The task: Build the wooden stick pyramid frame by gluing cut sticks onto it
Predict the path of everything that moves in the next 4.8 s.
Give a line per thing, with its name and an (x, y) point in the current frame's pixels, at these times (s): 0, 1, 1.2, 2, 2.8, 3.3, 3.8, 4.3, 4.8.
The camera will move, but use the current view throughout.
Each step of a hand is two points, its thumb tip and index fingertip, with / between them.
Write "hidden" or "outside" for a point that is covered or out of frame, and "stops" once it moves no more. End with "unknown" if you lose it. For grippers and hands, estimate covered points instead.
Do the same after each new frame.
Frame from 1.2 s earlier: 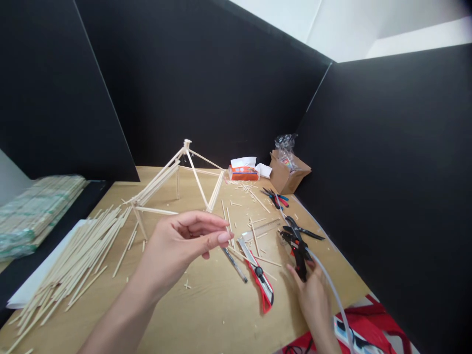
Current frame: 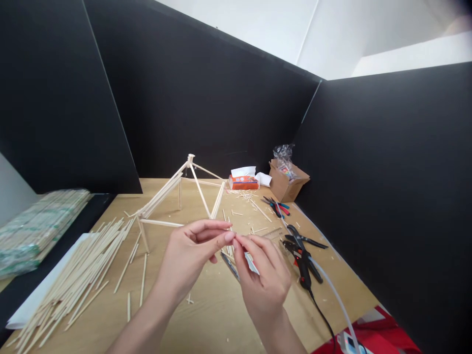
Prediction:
short wooden stick piece: (233, 234) (224, 224) (222, 223) (211, 221) stops
left hand: (235, 235)/(231, 227) (224, 226)/(222, 220) (223, 227)/(220, 218) (206, 213)/(198, 201) (208, 215)/(199, 202) stops
right hand: (240, 247)/(236, 238) (231, 229)/(225, 228) (229, 229)/(224, 228) (219, 222)/(219, 228) (217, 221)/(219, 229) (215, 222)/(220, 229) (216, 222)/(221, 229) stops

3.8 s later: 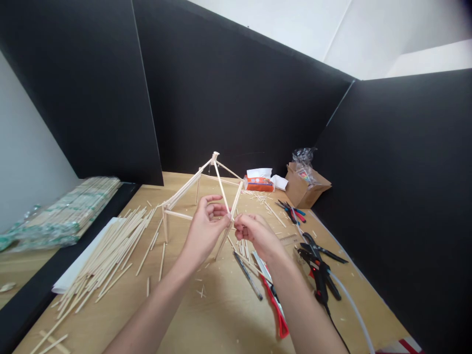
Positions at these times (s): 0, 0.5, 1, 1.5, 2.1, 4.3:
left hand: (233, 215)/(222, 200) (233, 215)/(221, 200) (233, 214)/(221, 200) (233, 215)/(221, 201) (232, 215)/(221, 202) (143, 203)/(99, 174)
right hand: (235, 221)/(240, 229) (236, 222)/(240, 230) (239, 222)/(237, 228) (236, 225)/(231, 220) (234, 226)/(231, 219) (259, 267)/(257, 272)

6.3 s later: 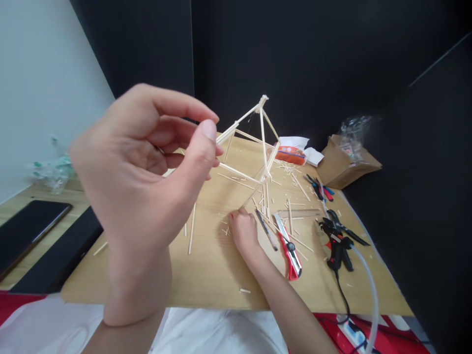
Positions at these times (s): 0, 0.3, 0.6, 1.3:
short wooden stick piece: hidden (236, 210) (289, 207) (303, 198)
left hand: (215, 121)/(224, 120) (241, 152)/(246, 144) (281, 194)/(293, 192) (310, 199)/(303, 202)
right hand: (235, 216)/(232, 220) (242, 214)/(239, 215) (298, 203)/(291, 206) (309, 195)/(302, 198)

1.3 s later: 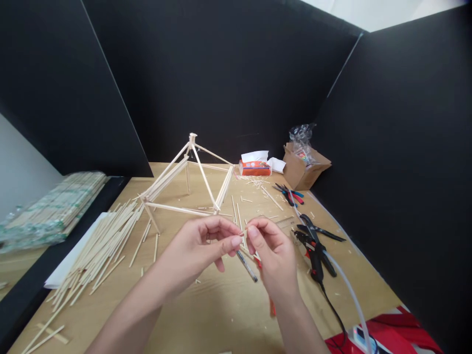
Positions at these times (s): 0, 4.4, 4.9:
black hot glue gun: (313, 256) (318, 287) (309, 239)
short wooden stick piece: (244, 234) (243, 242) (263, 236)
left hand: (245, 238)/(244, 239) (245, 246)/(241, 256) (260, 236)/(258, 242)
right hand: (250, 228)/(247, 231) (297, 288)/(291, 288) (305, 244)/(307, 244)

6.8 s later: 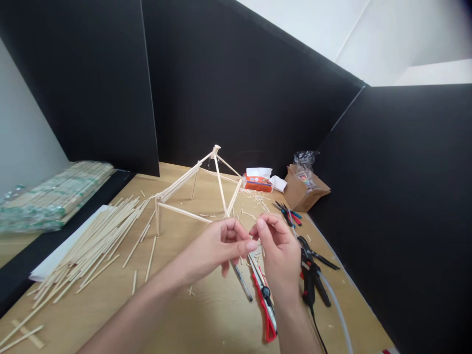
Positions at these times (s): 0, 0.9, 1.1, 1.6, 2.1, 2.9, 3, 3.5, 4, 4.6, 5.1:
short wooden stick piece: (256, 237) (227, 219) stops
left hand: (256, 239)/(243, 243) (227, 213)/(218, 202) (228, 214)/(218, 203) (226, 214)/(220, 203) (230, 214)/(220, 202) (228, 216)/(219, 202) (228, 216)/(219, 203) (227, 215)/(220, 203) (226, 215)/(220, 203) (217, 208)/(214, 199) (220, 214)/(218, 203)
right hand: (259, 224)/(256, 224) (236, 228)/(232, 223) (237, 228)/(232, 222) (235, 229)/(231, 221) (235, 229)/(230, 223) (233, 229)/(230, 222) (233, 228)/(231, 220) (233, 227)/(230, 221) (233, 225)/(230, 221) (231, 232)/(230, 218) (240, 240)/(236, 229)

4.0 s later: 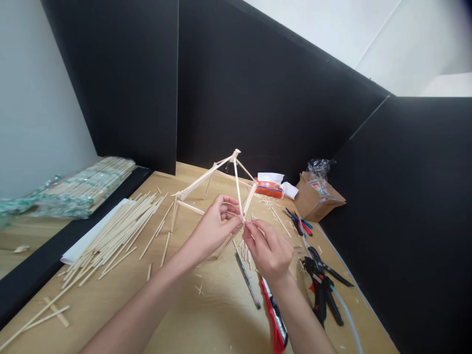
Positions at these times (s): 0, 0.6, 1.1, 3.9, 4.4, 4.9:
gray pen: (248, 280) (248, 280) (248, 280) (248, 280) (248, 280) (242, 266)
left hand: (243, 218)/(237, 205) (234, 210)/(231, 201) (237, 217)/(235, 205) (207, 233)/(189, 213) (194, 255)/(184, 232) (140, 298)/(159, 261)
right hand: (249, 228)/(247, 224) (246, 236)/(247, 222) (255, 244)/(253, 233) (233, 311)/(230, 318) (258, 291)/(254, 282) (247, 270)/(248, 269)

